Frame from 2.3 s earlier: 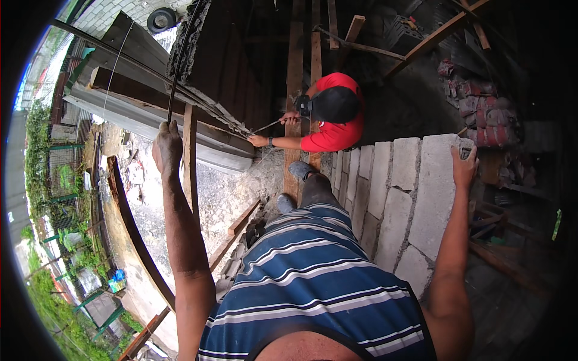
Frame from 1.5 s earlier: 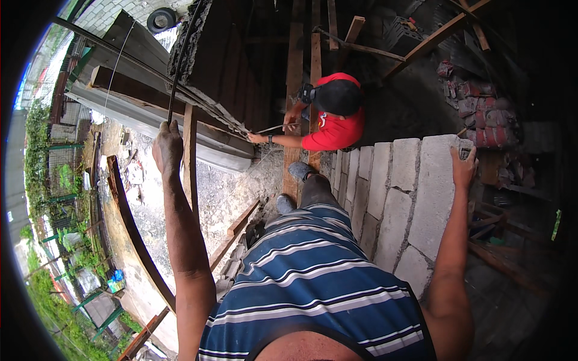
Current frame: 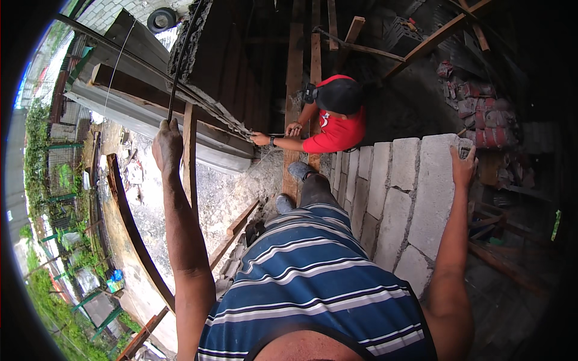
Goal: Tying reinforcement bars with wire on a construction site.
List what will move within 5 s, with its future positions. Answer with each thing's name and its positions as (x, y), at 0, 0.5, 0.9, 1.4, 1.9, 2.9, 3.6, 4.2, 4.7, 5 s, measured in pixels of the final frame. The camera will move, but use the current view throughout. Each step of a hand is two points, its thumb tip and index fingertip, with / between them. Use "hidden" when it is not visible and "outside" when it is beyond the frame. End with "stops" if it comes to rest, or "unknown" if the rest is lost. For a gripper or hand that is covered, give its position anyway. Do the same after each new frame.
left hand: (173, 117)/(172, 125) (173, 117)/(171, 126) (174, 117)/(171, 125) (173, 117)/(172, 125) (173, 117)/(172, 125) (174, 117)/(172, 126) (173, 117)/(172, 126) (174, 118)/(171, 125) (175, 118)/(173, 124) (178, 108)/(165, 104)

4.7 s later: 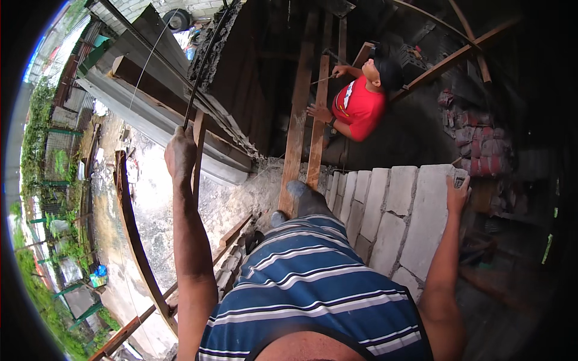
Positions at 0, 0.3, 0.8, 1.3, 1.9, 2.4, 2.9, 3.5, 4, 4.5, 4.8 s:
hooked steel tying tool: (324, 79) (324, 79) (324, 79) (347, 71) (348, 82) (348, 85) (385, 46) (347, 63) (370, 110) (368, 94) (373, 80)
left hand: (189, 126)/(186, 131) (192, 116)/(179, 110) (194, 97)/(185, 89) (196, 99)/(187, 91) (196, 99)/(188, 93) (201, 96)/(192, 88) (198, 95)/(189, 86) (194, 91)/(184, 91) (203, 94)/(194, 91) (198, 96)/(190, 92) (193, 91)/(182, 92)
right hand: (449, 174)/(470, 172) (445, 141)/(461, 136) (350, 96)/(359, 83) (371, 79)/(384, 73) (371, 110)/(374, 103) (390, 121)/(391, 122) (370, 99)/(367, 110) (338, 102)/(346, 108) (346, 122)/(356, 120) (345, 117)/(348, 120) (349, 128)/(354, 131)

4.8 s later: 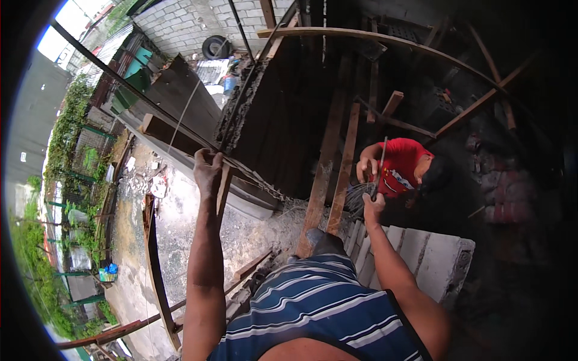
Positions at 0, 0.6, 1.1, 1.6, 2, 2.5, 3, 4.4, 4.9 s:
hooked steel tying tool: (381, 165) (270, 161) (255, 168) (295, 139) (306, 156) (309, 166) (279, 175) (293, 184) (285, 188)
bundle of tie wires: (359, 197) (290, 201) (272, 218) (242, 245) (242, 241) (227, 233) (230, 235) (221, 240) (214, 236)
single thin tie wire: hidden hidden hidden (279, 192) (296, 204) (303, 206) hidden hidden hidden
left hand: (218, 151)/(209, 149) (294, 209)/(299, 195) (282, 220)/(281, 215) (231, 226)/(241, 226) (230, 223)/(239, 225) (207, 224)/(214, 221) (212, 225)/(220, 218) (211, 233)/(215, 227) (222, 237)/(212, 228)
right hand: (365, 192)/(370, 194) (292, 210)/(297, 199) (280, 202)/(285, 204) (298, 167)/(304, 171) (310, 182)/(316, 186) (312, 188)/(315, 194) (296, 205)/(304, 209) (306, 210)/(314, 213) (296, 212)/(302, 217)

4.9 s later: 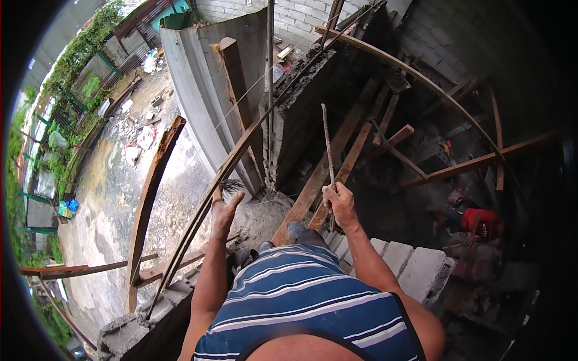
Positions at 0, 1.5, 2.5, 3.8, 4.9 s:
hooked steel tying tool: (329, 158) (299, 173) (304, 166) (325, 175) (330, 185)
single thin tie wire: hidden (297, 198) (299, 194) (242, 90) hidden
left hand: (238, 189)/(226, 178) (292, 183)/(292, 181) (290, 176)/(294, 179) (247, 97)/(247, 101) (253, 89)/(253, 86)
right hand: (326, 185)/(327, 193) (303, 200)/(302, 203) (305, 195)/(305, 200) (337, 200)/(333, 204) (339, 207)/(337, 214)

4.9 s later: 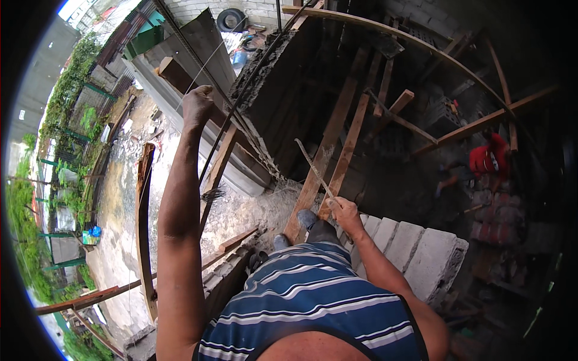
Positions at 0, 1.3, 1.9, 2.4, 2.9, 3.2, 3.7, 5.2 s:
hooked steel tying tool: (318, 175) (318, 173) (314, 162) (314, 159) (290, 133) (283, 136) (280, 136) (277, 148)
single thin tie wire: hidden hidden hidden (244, 118) (240, 113) (238, 106) (238, 106) (237, 110)
left hand: (215, 94)/(215, 91) (199, 93)/(196, 89) (236, 126)/(237, 127) (237, 113)/(239, 114) (237, 116)/(235, 114) (235, 113)/(231, 111) (234, 113)/(230, 111) (234, 114)/(237, 114)
right hand: (330, 198)/(330, 205) (329, 198)/(329, 205) (328, 186)/(331, 196) (330, 184)/(326, 183) (311, 157)/(309, 150) (306, 157)/(303, 146) (303, 158)/(299, 144) (295, 166)/(293, 154)

